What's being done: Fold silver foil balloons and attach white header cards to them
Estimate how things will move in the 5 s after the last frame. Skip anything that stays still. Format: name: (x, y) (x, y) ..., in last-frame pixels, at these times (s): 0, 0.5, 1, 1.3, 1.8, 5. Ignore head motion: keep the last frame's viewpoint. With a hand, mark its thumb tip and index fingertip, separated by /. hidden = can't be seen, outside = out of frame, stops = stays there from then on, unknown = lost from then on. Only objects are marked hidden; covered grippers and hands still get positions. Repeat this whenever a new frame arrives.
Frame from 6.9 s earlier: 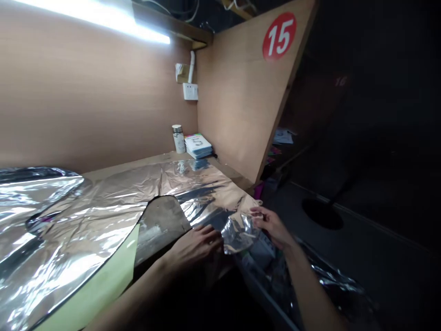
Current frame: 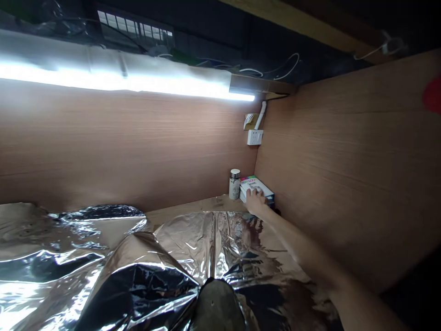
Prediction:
silver foil number balloon: hidden hidden (182, 268) (159, 280) (147, 297) outside
white bottle with metal lid: (234, 184) (235, 186) (241, 193) stops
right hand: (246, 206)/(250, 190) (229, 180)/(234, 171) (236, 189)/(241, 174) (185, 247)/(199, 261) (151, 289)/(162, 264) (254, 309)/(252, 276)

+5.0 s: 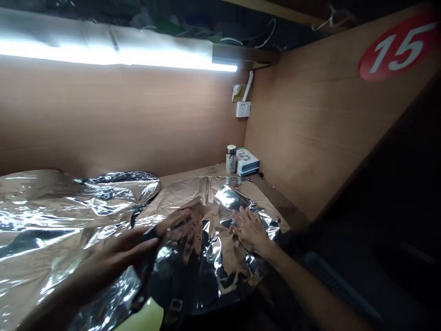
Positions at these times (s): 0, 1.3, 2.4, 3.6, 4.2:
silver foil number balloon: (207, 248) (238, 226) (242, 226) (253, 228) (242, 223)
right hand: (233, 227)/(234, 212) (249, 287)/(240, 234) (267, 240)/(263, 244) (261, 214)/(261, 214) (260, 217)/(262, 202)

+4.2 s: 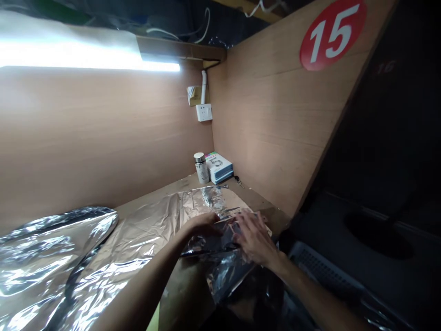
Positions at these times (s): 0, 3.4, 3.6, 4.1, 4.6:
silver foil number balloon: (220, 246) outside outside outside hidden
white header card sleeve with rainbow stripe: hidden outside outside outside (159, 310)
right hand: (239, 233)/(239, 214) outside outside outside outside

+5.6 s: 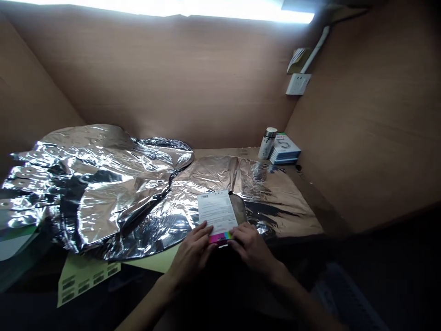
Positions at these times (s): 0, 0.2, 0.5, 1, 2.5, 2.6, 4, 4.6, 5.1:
white header card sleeve with rainbow stripe: (217, 216) (216, 217) (216, 216) (218, 214) (214, 204) (214, 204) (215, 204) (211, 202) (222, 217)
left hand: (215, 251)/(216, 247) (216, 240)/(213, 248) (216, 235)/(212, 243) (211, 234)/(217, 233) (170, 280)/(187, 262) (170, 280)/(187, 262) (172, 289)/(182, 262) (222, 229)/(217, 205) (197, 208)/(203, 201)
right hand: (231, 241)/(229, 242) (229, 235)/(229, 235) (229, 232)/(229, 231) (227, 248)/(222, 235) (212, 247)/(203, 248) (211, 250)/(204, 252) (228, 203)/(229, 202) (224, 207)/(230, 207) (256, 210)/(253, 206)

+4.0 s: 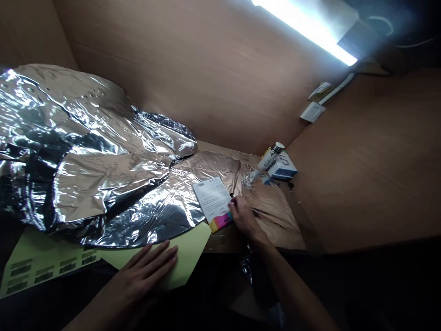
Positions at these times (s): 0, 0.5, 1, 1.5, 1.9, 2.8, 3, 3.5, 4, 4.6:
silver foil number balloon: (207, 170) (207, 170) (207, 170) (207, 175) (207, 176) (208, 173) (210, 173) (213, 174) (213, 177) (219, 182)
white header card sleeve with rainbow stripe: (214, 202) (212, 199) (229, 218) (274, 177) (290, 161) stops
left hand: (159, 286)/(178, 258) (221, 229)/(221, 204) (209, 205)/(213, 198) (260, 259)/(270, 256) (272, 251)/(273, 235) (260, 267)/(273, 257) (263, 284)/(274, 279) (267, 279)/(267, 285) (289, 284)/(278, 275) (321, 265)/(303, 257)
right hand: (229, 204)/(230, 203) (225, 207)/(231, 209) (270, 219)/(263, 214) unknown

